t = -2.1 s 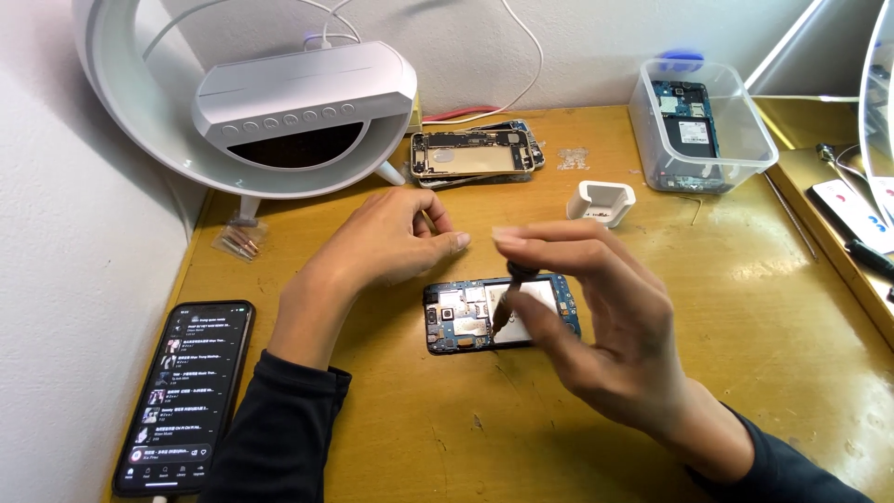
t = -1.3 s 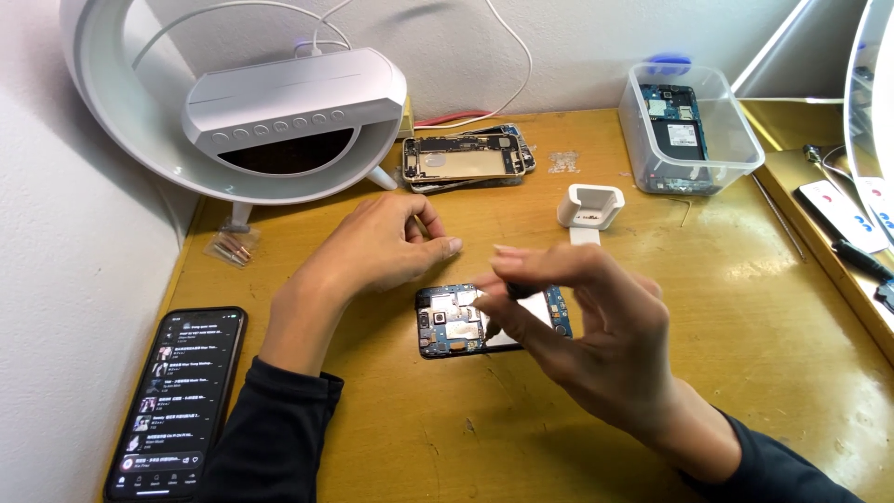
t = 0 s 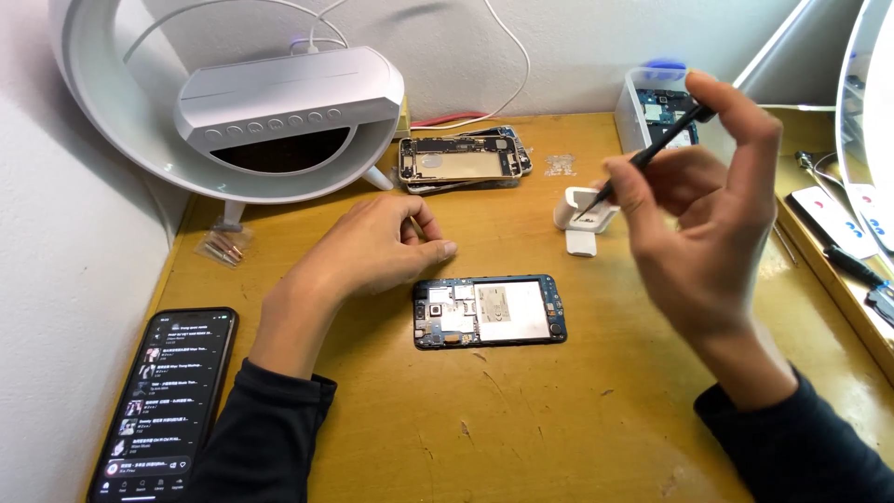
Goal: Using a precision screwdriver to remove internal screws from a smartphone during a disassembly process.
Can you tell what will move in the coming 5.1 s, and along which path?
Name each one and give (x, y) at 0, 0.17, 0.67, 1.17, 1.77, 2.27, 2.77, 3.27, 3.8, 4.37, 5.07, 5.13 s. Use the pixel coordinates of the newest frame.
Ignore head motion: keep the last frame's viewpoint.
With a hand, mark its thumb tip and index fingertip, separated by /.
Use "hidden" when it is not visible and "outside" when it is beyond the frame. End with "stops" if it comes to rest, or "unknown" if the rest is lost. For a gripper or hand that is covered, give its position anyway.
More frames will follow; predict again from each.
black precision screwdriver: (643, 158) (638, 157) (620, 165) (629, 164) (566, 206) (596, 197) (593, 195) (588, 204) stops
left hand: (451, 251)/(431, 255) (452, 252)/(432, 255) (451, 256)/(431, 258) (473, 265)/(460, 264) (513, 280)/(499, 289) (510, 244)/(503, 268) (511, 236)/(498, 276) (511, 238)/(498, 278) (510, 239)/(496, 277) (509, 240)/(497, 276) (509, 234)/(501, 280) (509, 233)/(501, 281)
right hand: (605, 166)/(685, 91) (610, 163)/(674, 100) (591, 176)/(647, 111) (596, 167)/(669, 103) (538, 215)/(595, 146) (568, 198)/(652, 136) (568, 199)/(651, 137) (559, 210)/(644, 150) (562, 208)/(647, 149) (559, 212)/(647, 153) (561, 220)/(646, 159) (561, 221)/(645, 160)

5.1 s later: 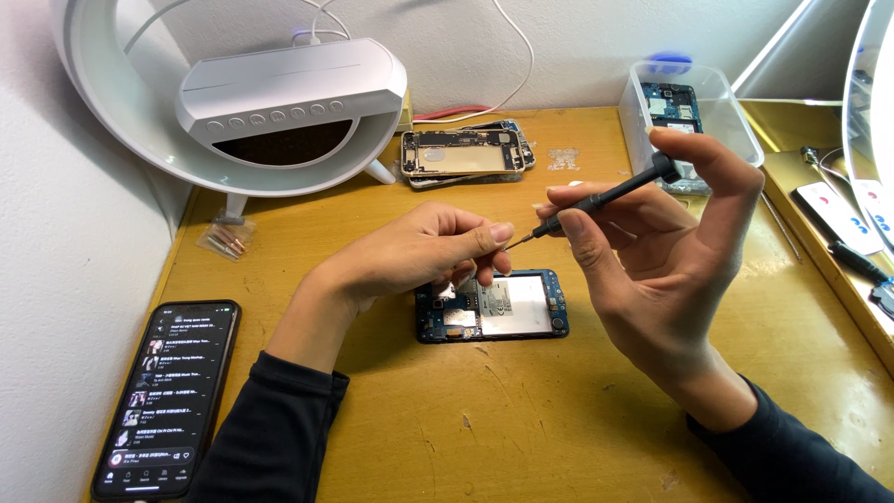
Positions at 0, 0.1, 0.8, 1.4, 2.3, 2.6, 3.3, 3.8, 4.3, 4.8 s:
black precision screwdriver: (591, 204) (590, 204) (642, 281) (622, 289) (618, 289) (615, 293) stops
left hand: (512, 229)/(503, 275) (511, 227)/(503, 276) (515, 274)/(503, 268) (512, 273)/(506, 268) (513, 282)/(507, 267) (504, 305)/(507, 268) stops
right hand: (565, 214)/(651, 153) (564, 215)/(650, 154) (608, 298)/(686, 229) (590, 305)/(652, 240) (585, 306)/(649, 239) (622, 284)/(642, 241) (616, 280)/(628, 250) (600, 299)/(650, 261) (622, 288)/(633, 264) (604, 286)/(640, 260)

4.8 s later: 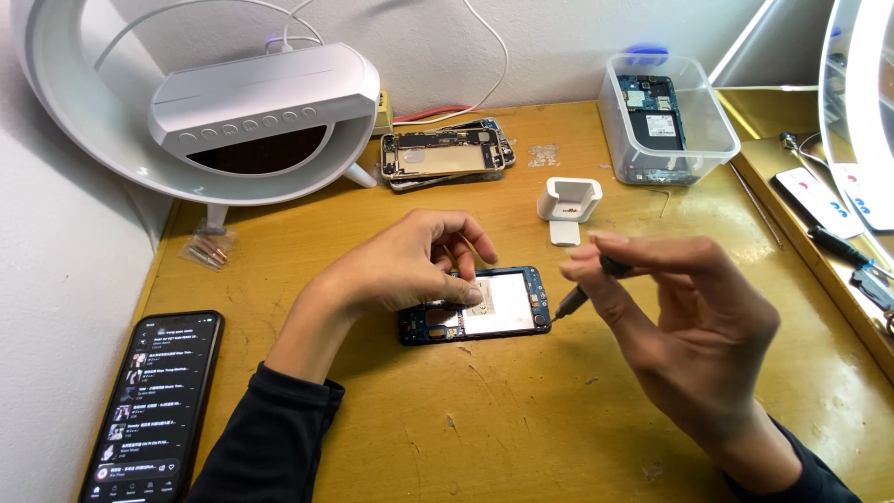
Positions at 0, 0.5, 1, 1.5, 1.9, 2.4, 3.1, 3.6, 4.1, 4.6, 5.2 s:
black precision screwdriver: (584, 289) (588, 297) (578, 285) (573, 276) (577, 288) (576, 282) (568, 273) (574, 279) (571, 279) (572, 293) (571, 288)
right hand: (577, 280)/(611, 252) (571, 299)/(623, 279) (578, 288)/(598, 246) (570, 284)/(589, 232) (556, 288)/(606, 259) (572, 274)/(605, 258) (576, 267)/(571, 228) (574, 270)/(594, 240) (579, 275)/(591, 249) (566, 295)/(605, 272) (570, 282)/(602, 263)

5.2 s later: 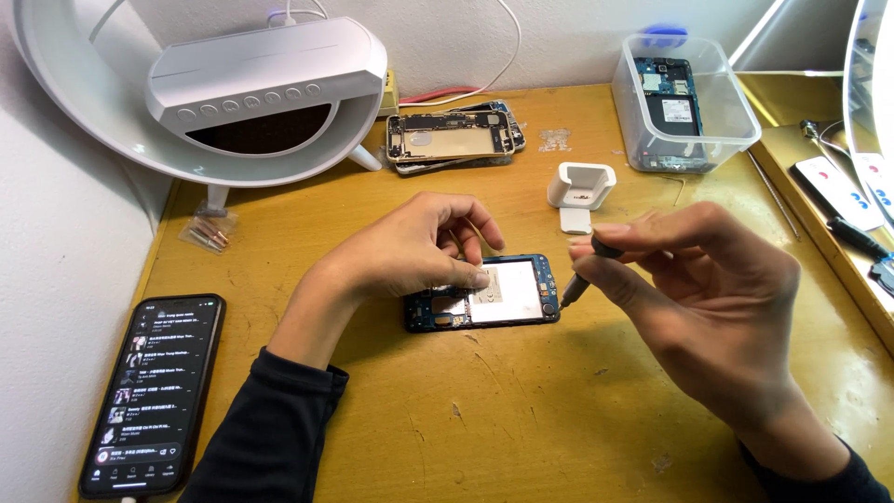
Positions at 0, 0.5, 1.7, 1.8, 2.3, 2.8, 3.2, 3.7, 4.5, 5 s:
black precision screwdriver: (585, 275) (590, 268) (593, 270) (583, 254) (672, 145) (622, 138) (617, 144) (648, 135) (587, 179) (600, 173)
left hand: (486, 285)/(497, 252) (485, 285)/(497, 253) (486, 284)/(498, 252) (486, 282)/(498, 253) (485, 283)/(497, 254) (488, 283)/(498, 253) (488, 283)/(497, 254) (497, 279)/(499, 253) (533, 259)/(524, 245) (525, 257)/(508, 267)
right hand: (584, 270)/(619, 250) (589, 262)/(618, 235) (584, 273)/(620, 222) (567, 288)/(600, 199) (647, 151)/(738, 72) (595, 149)/(652, 77) (592, 156)/(640, 84) (621, 142)/(693, 64) (565, 192)/(619, 102) (580, 184)/(638, 95)

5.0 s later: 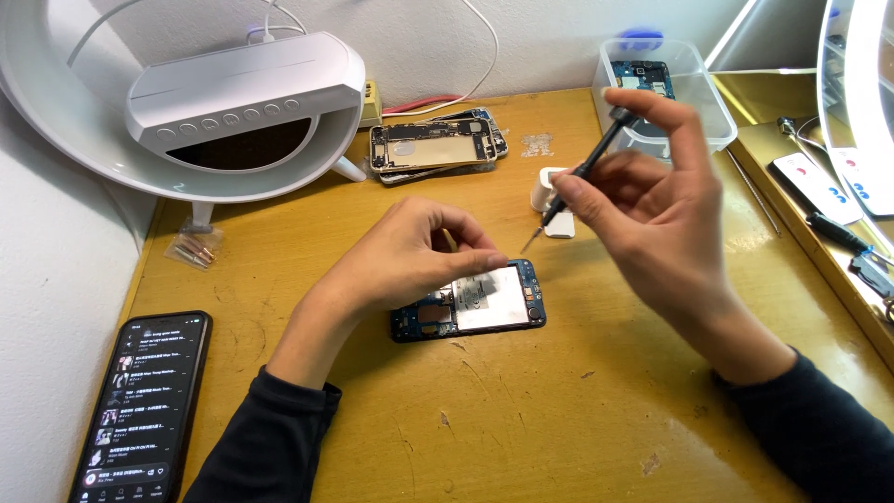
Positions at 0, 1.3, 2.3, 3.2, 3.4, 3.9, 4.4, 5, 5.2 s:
black precision screwdriver: (577, 177) (631, 140) (567, 194) (553, 214) stops
left hand: (509, 262)/(493, 272) (496, 250)/(479, 265) (498, 236)/(491, 269) (497, 237)/(492, 271) stops
right hand: (558, 189)/(610, 101) (608, 146)/(674, 83) (545, 210)/(620, 132) (532, 233)/(598, 162) (534, 233)/(601, 164) (533, 237)/(600, 167) stops

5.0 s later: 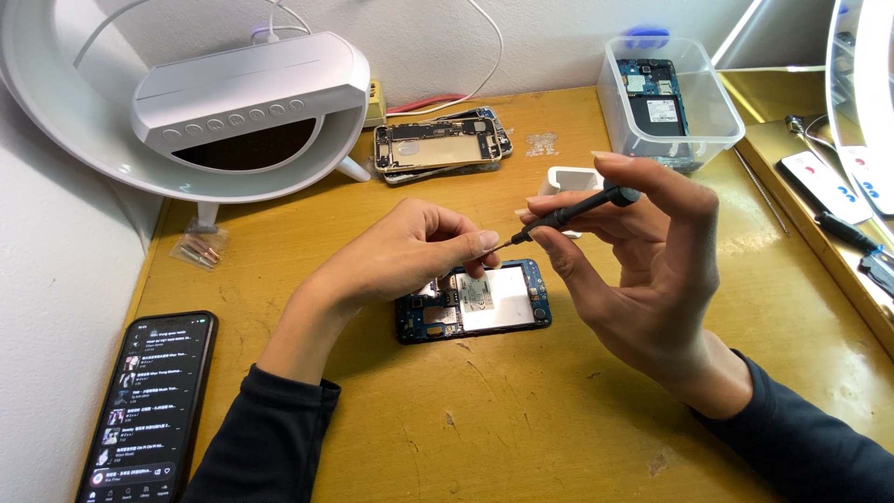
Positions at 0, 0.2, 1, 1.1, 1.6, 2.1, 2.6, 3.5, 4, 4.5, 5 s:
black precision screwdriver: (559, 218) (558, 218) (559, 219) (558, 219) (563, 215) (578, 206) (572, 209) (566, 215) (567, 216) (567, 217) (551, 227)
left hand: (498, 238)/(493, 273) (497, 239)/(492, 275) (502, 240)/(496, 273) (501, 240)/(496, 272) (500, 244)/(494, 271) (497, 262)/(495, 262) (498, 274)/(492, 263) (497, 278)/(498, 267) (498, 279)/(498, 268) (499, 283)/(499, 272) (500, 288)/(498, 278)
right hand: (540, 239)/(607, 171) (538, 242)/(605, 171) (539, 240)/(605, 171) (539, 240)/(601, 171) (541, 235)/(608, 169) (555, 222)/(631, 150) (548, 227)/(622, 149) (544, 235)/(613, 156) (543, 237)/(611, 159) (543, 237)/(611, 159) (532, 252)/(582, 173)

